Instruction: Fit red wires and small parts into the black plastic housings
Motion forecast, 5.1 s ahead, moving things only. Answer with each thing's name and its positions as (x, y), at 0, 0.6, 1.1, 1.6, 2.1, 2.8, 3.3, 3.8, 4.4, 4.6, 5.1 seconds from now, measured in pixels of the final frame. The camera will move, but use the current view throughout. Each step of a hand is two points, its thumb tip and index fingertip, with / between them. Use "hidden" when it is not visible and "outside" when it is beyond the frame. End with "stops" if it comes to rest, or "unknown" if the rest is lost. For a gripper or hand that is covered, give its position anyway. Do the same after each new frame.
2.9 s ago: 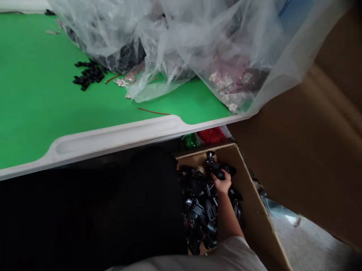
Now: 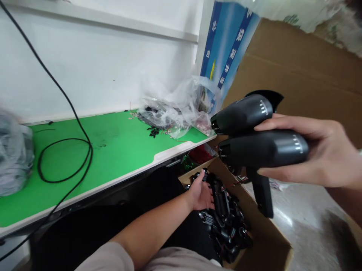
black plastic housing with red wire: hidden (136, 135) (92, 139) (81, 138) (62, 135) (43, 120) (71, 124) (64, 116) (93, 109) (119, 119) (114, 127)
black plastic housing with red wire: (263, 149) (120, 101) (94, 123) (107, 133) (116, 135) (116, 135) (112, 132) stops
black plastic housing with red wire: hidden hidden hidden hidden (99, 134) (86, 128) (80, 129) stops
black plastic housing with red wire: hidden hidden hidden hidden hidden (22, 118) (40, 128) (52, 134) (46, 127) stops
black plastic housing with red wire: (242, 115) (94, 41) (88, 95) (117, 109) (119, 112) (110, 112) (108, 101) stops
left hand: (202, 171)/(219, 185) (135, 122)/(149, 123) (95, 132)/(92, 132) (78, 135)/(73, 134) (85, 136)/(71, 127) (89, 123)/(93, 123) (75, 124)/(76, 113) (63, 118)/(63, 103) (88, 101)/(92, 100) (120, 117)/(122, 111) (114, 126)/(116, 116)
right hand: (260, 170)/(258, 133) (114, 78)/(113, 43) (88, 103)/(96, 93) (103, 112)/(115, 107) (70, 121)/(96, 115) (125, 117)/(121, 113) (127, 121)/(125, 118) (133, 117)/(135, 120) (127, 128)/(122, 128) (139, 123)/(136, 125) (143, 124)/(141, 128)

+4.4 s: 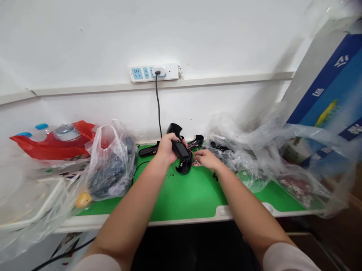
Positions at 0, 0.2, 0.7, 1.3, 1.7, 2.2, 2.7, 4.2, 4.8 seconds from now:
black plastic housing with red wire: (179, 143) (196, 156) (190, 163) (188, 161) (186, 159) (184, 161) stops
small black plastic part: hidden hidden hidden hidden hidden (211, 159) (201, 149) (190, 155) (190, 155)
left hand: (178, 139)/(180, 137) (197, 155)/(198, 148) (191, 161)/(193, 151) (189, 160)/(189, 148) (188, 159)/(189, 147) (188, 155)/(187, 153) (188, 156)/(185, 152) (189, 155)/(183, 145) (189, 156)/(184, 148)
right hand: (195, 159)/(191, 158) (207, 156)/(204, 157) (209, 157)/(206, 159) (208, 155)/(204, 157) (215, 156)/(211, 157) (213, 162)/(211, 163) (201, 149)/(203, 152) (191, 155)/(192, 155) (192, 156)/(194, 156)

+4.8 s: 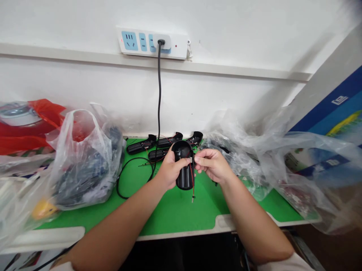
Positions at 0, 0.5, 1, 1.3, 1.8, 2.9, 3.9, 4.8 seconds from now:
black plastic housing with red wire: (183, 166) (184, 167) (182, 166) (182, 167) (182, 166) (179, 162) (185, 173) (197, 166)
left hand: (192, 159)/(185, 149) (193, 161)/(185, 147) (191, 158)/(184, 151) (191, 159)/(184, 153) (193, 160)/(185, 148) (186, 159)/(180, 145) (194, 167)/(193, 161) (203, 177)/(201, 159)
right hand: (196, 160)/(197, 160) (195, 161)/(197, 161) (194, 160)/(195, 160) (194, 159)/(195, 160) (194, 161)/(196, 161) (187, 163)/(184, 167) (206, 143)/(201, 147) (212, 149)/(193, 143)

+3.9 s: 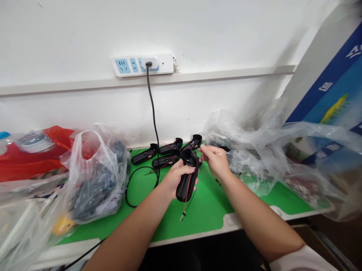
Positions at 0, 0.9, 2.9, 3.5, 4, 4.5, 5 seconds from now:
black plastic housing with red wire: (187, 176) (197, 168) hidden hidden hidden hidden hidden
black plastic housing with red wire: (192, 159) (192, 159) (194, 167) (184, 156) (184, 160) (185, 165) (185, 169)
small black plastic part: hidden hidden hidden hidden hidden (216, 167) (197, 154)
left hand: (195, 169)/(193, 163) (205, 178)/(201, 160) outside (184, 152)/(180, 148) (187, 158)/(185, 153) (190, 159)/(186, 157) (190, 163)/(185, 157)
right hand: (203, 145)/(199, 149) (209, 151)/(190, 147) (203, 174)/(195, 154) (186, 171)/(189, 147) (212, 157)/(211, 162) (221, 171)/(216, 172) (201, 162)/(198, 155)

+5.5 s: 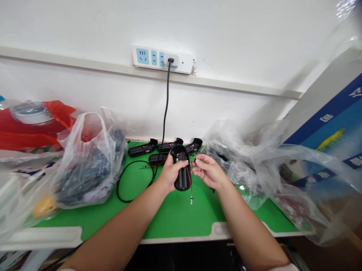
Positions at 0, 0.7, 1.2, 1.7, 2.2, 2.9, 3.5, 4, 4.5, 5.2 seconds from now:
small black plastic part: (195, 160) (192, 164) (192, 165) (191, 166) (187, 162) (187, 163) (187, 165) (187, 164) (187, 165) hidden
left hand: (188, 162)/(181, 153) (191, 164)/(183, 149) (191, 165)/(185, 151) (190, 166)/(184, 149) (185, 161)/(179, 146) (185, 162)/(178, 149) (184, 163)/(179, 151) (183, 164)/(178, 150) (184, 165)/(177, 150) (194, 170)/(194, 161)
right hand: (197, 162)/(196, 158) (194, 167)/(196, 164) (195, 168)/(197, 161) (193, 167)/(195, 162) (188, 166)/(183, 168) (188, 168)/(185, 173) (188, 169)/(186, 177) (187, 171)/(183, 174) (187, 171)/(182, 172) (198, 160)/(193, 149)

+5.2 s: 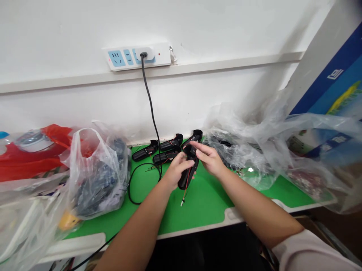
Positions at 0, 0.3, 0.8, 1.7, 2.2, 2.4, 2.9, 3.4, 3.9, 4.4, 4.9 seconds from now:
black plastic housing with red wire: (188, 167) (191, 157) (192, 161) hidden hidden hidden hidden hidden hidden hidden hidden
black plastic housing with red wire: (165, 157) (165, 157) (165, 157) (163, 159) (183, 156) (187, 159) (187, 203) (185, 161) (182, 160) (182, 162) (181, 165)
small black plastic part: hidden hidden hidden hidden hidden hidden hidden hidden hidden (220, 175) (194, 153)
left hand: (195, 164)/(194, 154) (199, 168)/(192, 147) (202, 171)/(194, 152) unknown
right hand: (196, 153)/(190, 143) (198, 158)/(193, 144) (202, 157)/(194, 147) (179, 165)/(172, 156) (195, 155)/(190, 145) (200, 155)/(195, 146) (200, 188)/(188, 180) (224, 152)/(217, 151) (227, 175)/(224, 177) (221, 176)/(224, 179) (196, 160)/(195, 152)

